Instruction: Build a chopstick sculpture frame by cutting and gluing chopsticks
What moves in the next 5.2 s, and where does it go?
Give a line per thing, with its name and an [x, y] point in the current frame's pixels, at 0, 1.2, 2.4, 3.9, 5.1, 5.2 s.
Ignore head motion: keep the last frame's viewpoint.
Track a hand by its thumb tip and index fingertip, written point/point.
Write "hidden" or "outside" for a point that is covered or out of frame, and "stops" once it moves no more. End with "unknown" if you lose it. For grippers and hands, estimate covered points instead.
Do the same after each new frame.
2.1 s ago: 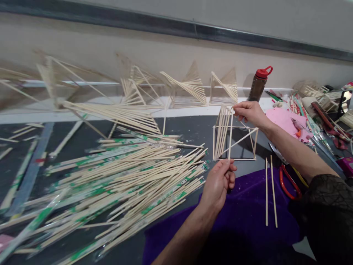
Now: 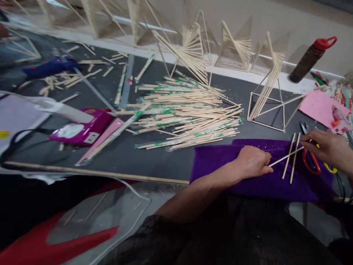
long wooden chopstick: [286, 157] [268, 155] [276, 149] stops
shorter cut wooden chopstick: hidden [242, 133] [290, 101] [266, 98] stops
left hand: [273, 171]/[264, 167] [261, 161]/[257, 161] [274, 115]/[273, 119] [255, 116]/[262, 116] stops
right hand: [302, 143]/[302, 144] [249, 131]/[249, 131] [321, 70]/[324, 72] [277, 78]/[277, 81] [276, 79]/[273, 79] [276, 79]/[273, 79]

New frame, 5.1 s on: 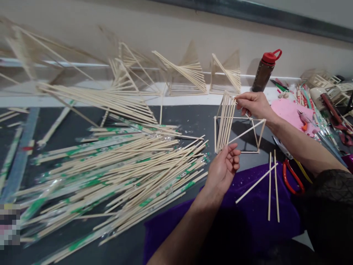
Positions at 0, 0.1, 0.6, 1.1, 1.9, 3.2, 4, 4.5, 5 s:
shorter cut wooden chopstick: [231, 124] [231, 125] [230, 124] [230, 125] [249, 101] [249, 175] [238, 126] stops
left hand: [228, 146]/[235, 146] [227, 146]/[235, 146] [227, 147]/[235, 147] [226, 147]/[235, 147] [224, 150]/[225, 160] [254, 171]/[255, 169] [228, 147]/[236, 146] stops
right hand: [236, 102]/[233, 102] [236, 102]/[233, 102] [236, 102]/[232, 103] [237, 102]/[232, 104] [268, 78]/[270, 82] [256, 147]/[255, 149] [242, 99]/[247, 102] [241, 102]/[244, 105] [241, 104]/[239, 105]

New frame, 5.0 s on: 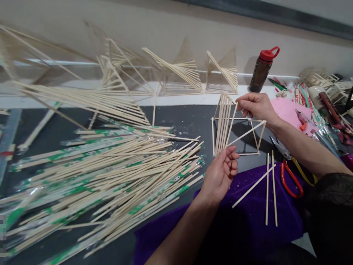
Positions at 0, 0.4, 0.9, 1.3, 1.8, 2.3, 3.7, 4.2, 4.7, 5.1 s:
shorter cut wooden chopstick: [232, 125] [230, 125] [229, 126] [229, 125] [230, 125] [235, 128] [246, 178] [246, 178] [247, 181] [234, 181]
pink hot glue gun: [304, 121] [304, 121] [304, 121] [304, 121] [304, 121] [304, 121] [304, 121] [323, 116] outside [331, 140]
left hand: [225, 149]/[234, 149] [226, 149]/[234, 149] [226, 149]/[235, 149] [226, 149]/[236, 150] [227, 148]/[236, 149] [231, 150]/[238, 154] [257, 176]/[254, 170] [257, 177]/[256, 171] [258, 178]/[256, 173] [244, 168]/[243, 162]
right hand: [238, 104]/[236, 104] [237, 103]/[231, 103] [236, 103]/[230, 103] [235, 103]/[230, 105] [236, 102]/[232, 105] [238, 102]/[237, 104] [305, 128]/[307, 139] unknown

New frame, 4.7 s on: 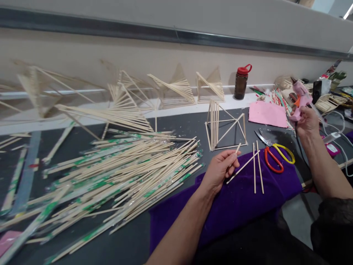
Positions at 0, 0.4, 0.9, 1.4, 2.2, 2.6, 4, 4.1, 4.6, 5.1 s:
shorter cut wooden chopstick: [233, 160] [222, 158] stops
pink hot glue gun: [301, 94] [272, 113] [260, 133] [257, 135] [258, 136] [257, 136] [238, 101] [238, 101] [238, 102] [251, 97]
left hand: [239, 154]/[240, 155] [227, 146]/[229, 146] [226, 146]/[230, 149] [227, 146]/[231, 150] [228, 147]/[231, 150] [227, 147]/[230, 150] stops
right hand: [299, 106]/[299, 109] [274, 127]/[267, 122] [260, 145]/[259, 148] [257, 147]/[259, 154] [258, 148]/[263, 158] [259, 149]/[265, 159] [238, 111]/[239, 115] [237, 111]/[239, 116] [239, 111]/[241, 116] [250, 107]/[250, 111]

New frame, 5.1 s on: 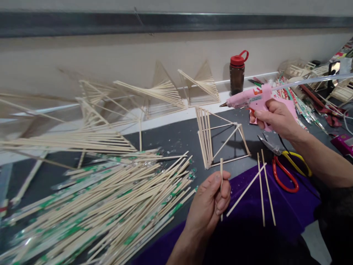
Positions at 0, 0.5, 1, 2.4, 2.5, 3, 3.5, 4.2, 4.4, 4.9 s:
shorter cut wooden chopstick: [222, 189] [191, 181] [191, 174] [194, 175] [195, 174] [194, 174] [194, 174] [195, 172] [193, 174] [203, 175]
pink hot glue gun: [253, 98] [283, 138] [268, 170] [267, 172] [266, 172] [267, 170] [267, 174] [268, 175] [277, 142] [280, 110]
left hand: [224, 172]/[229, 177] [182, 168]/[188, 170] [177, 162]/[181, 165] [179, 161]/[185, 164] [178, 162]/[185, 164] [179, 161]/[185, 163] [179, 161]/[185, 165] [179, 160]/[184, 164] [183, 161]/[187, 164] [193, 161]/[198, 164]
right hand: [252, 113]/[252, 117] [286, 164]/[282, 169] [273, 204]/[284, 208] [272, 202]/[284, 205] [272, 203]/[284, 206] [273, 203]/[284, 206] [273, 206]/[288, 212] [275, 204]/[273, 204] [285, 157]/[279, 159] [284, 113]/[283, 115]

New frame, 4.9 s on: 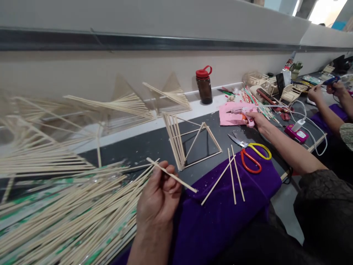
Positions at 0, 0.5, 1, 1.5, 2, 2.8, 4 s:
shorter cut wooden chopstick: [172, 175] [177, 178] [183, 164] [176, 149] [183, 121] [184, 139] [182, 140]
pink hot glue gun: [244, 113] [247, 118] [254, 118] stops
left hand: [161, 165]/[166, 165] [166, 163]/[171, 166] [176, 140]/[182, 145] [176, 131]/[183, 139] [154, 127]/[158, 132] [180, 127]/[183, 131] [184, 131]/[184, 135]
right hand: [245, 114]/[244, 116] [247, 121]/[251, 123] [177, 133]/[181, 141] [168, 130]/[171, 136] [177, 103]/[181, 104] [176, 124]/[181, 124] [177, 126]/[180, 126]

